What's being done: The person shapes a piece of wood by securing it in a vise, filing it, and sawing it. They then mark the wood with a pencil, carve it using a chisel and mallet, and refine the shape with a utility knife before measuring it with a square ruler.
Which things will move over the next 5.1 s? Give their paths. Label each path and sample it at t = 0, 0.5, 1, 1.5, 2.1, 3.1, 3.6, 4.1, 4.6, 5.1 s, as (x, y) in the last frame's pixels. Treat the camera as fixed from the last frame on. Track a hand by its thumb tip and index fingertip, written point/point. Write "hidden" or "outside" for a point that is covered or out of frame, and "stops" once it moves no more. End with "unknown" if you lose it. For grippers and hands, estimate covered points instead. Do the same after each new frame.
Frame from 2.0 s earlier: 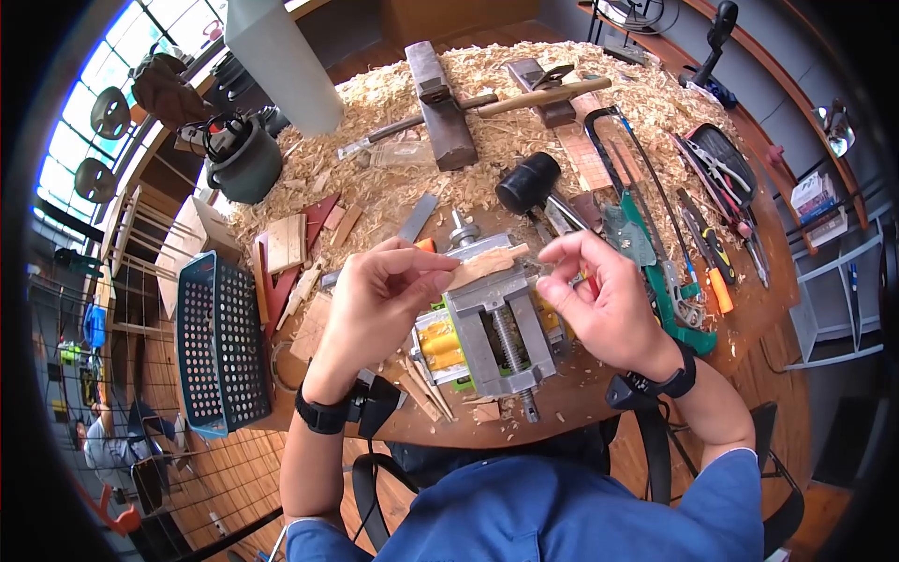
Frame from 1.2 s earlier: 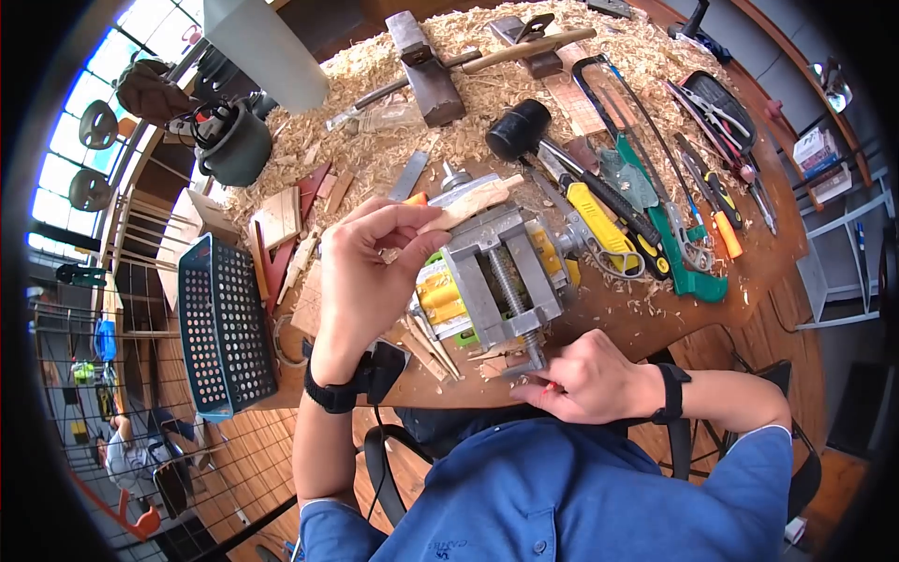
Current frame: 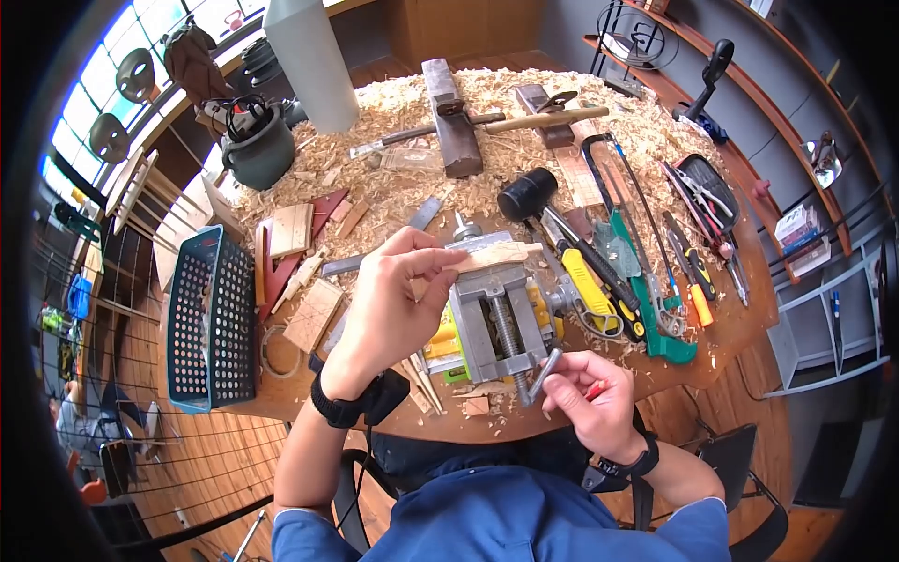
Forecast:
metal vise crank handle: (542, 377) (529, 398) (544, 383) (553, 386) (527, 406) (526, 402) (526, 402) (546, 384) (496, 416) (527, 406)
red pencil: (594, 392) hidden hidden hidden hidden (562, 241) (556, 316) (545, 397) (530, 469) (553, 466)
left hand: (448, 278)/(462, 257) (442, 280)/(459, 258) (446, 279)/(460, 261) (444, 279)/(459, 263) (451, 282)/(463, 268) (450, 266)/(451, 283) (453, 270)/(452, 295) (446, 273)/(454, 287) stops
right hand: (542, 385)/(537, 372) (547, 410)/(565, 345) (528, 435)/(536, 385) (510, 436)/(516, 400) (534, 421)/(537, 417) (527, 240)/(524, 253) (547, 359)/(569, 365) (550, 431)/(561, 421) (520, 444)/(496, 426) (517, 440)/(543, 443)

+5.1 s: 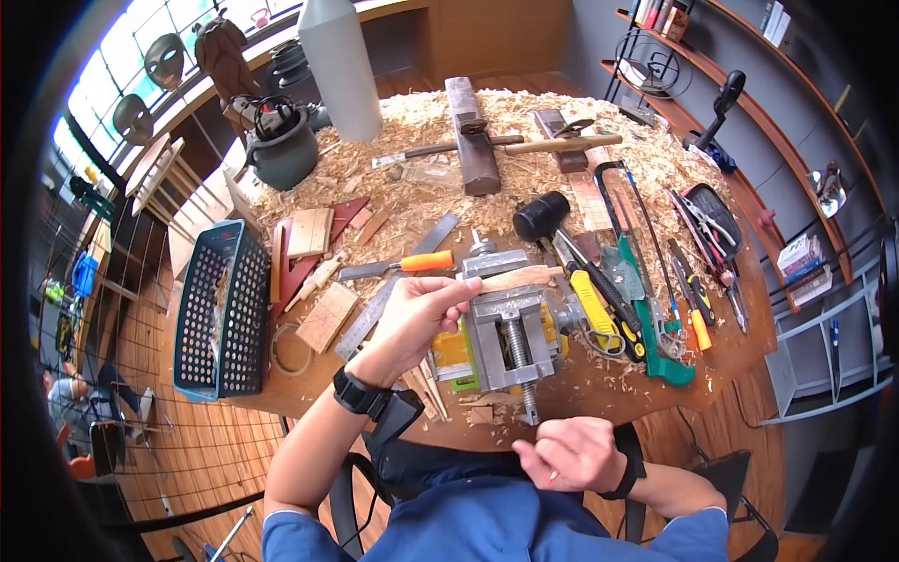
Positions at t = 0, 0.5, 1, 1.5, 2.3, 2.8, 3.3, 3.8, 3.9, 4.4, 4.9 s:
metal vise crank handle: (531, 416) (530, 409) (524, 441) (552, 416) (556, 413) stops
steel square ruler: (385, 296) (385, 296) (385, 296) (385, 296) (385, 296) (385, 296) (391, 298) (339, 297) (318, 301) (304, 153) (596, 196)
red pencil: (553, 473) hidden hidden hidden hidden (650, 371) (639, 381) (635, 377) (634, 377) (683, 309) hidden
orange-handled chisel: (400, 266) (400, 266) (400, 266) (400, 266) (400, 266) (400, 266) (400, 266) (394, 252) (399, 250) (407, 248) (407, 248)
left hand: (475, 281)/(473, 296) (474, 281)/(472, 300) (474, 281)/(470, 298) (473, 286)/(472, 305) (473, 285)/(472, 302) (342, 334)/(342, 308) (358, 348)/(351, 327) (293, 334)/(297, 301) (265, 329)/(268, 294) (193, 160)/(205, 139) (519, 165)/(539, 95)
right hand: (520, 447)/(544, 451) (530, 461)/(553, 461) (500, 494)/(489, 466) (554, 416)/(556, 421) (572, 392)/(557, 390) (622, 353)/(618, 352) (606, 365)/(606, 361) (599, 364)/(598, 362) (602, 363)/(601, 361) (634, 283)/(636, 276) (634, 308)/(628, 319)

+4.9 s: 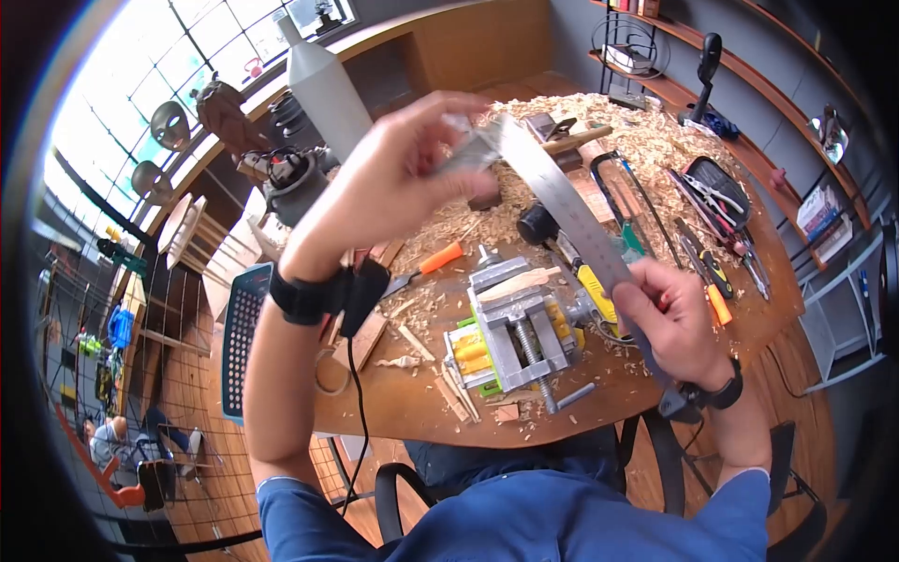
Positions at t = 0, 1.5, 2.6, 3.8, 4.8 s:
steel square ruler: (559, 197) (558, 303) (554, 255) (551, 247) (547, 266)
red pencil: hidden (600, 368) (587, 241) (576, 249) (577, 247)
left hand: (483, 184)/(491, 118) (489, 272)/(503, 239) (497, 271)/(505, 236) (500, 270)/(504, 237) (492, 272)/(503, 236)
right hand: (616, 292)/(616, 303) (571, 366)/(584, 370) (576, 244)/(572, 246) (561, 258)/(566, 248) (565, 253)/(566, 243)

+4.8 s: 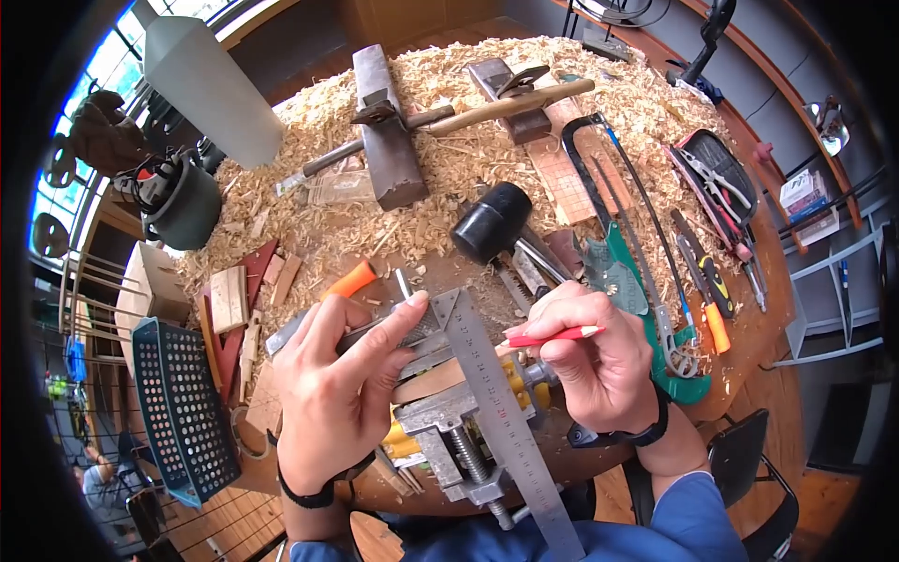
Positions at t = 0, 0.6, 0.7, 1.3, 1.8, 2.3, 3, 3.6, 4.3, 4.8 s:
right hand: (530, 350)/(532, 323) (529, 351)/(535, 330) (526, 352)/(534, 332) (526, 349)/(537, 331) (524, 350)/(533, 335) (519, 354)/(530, 339) stops

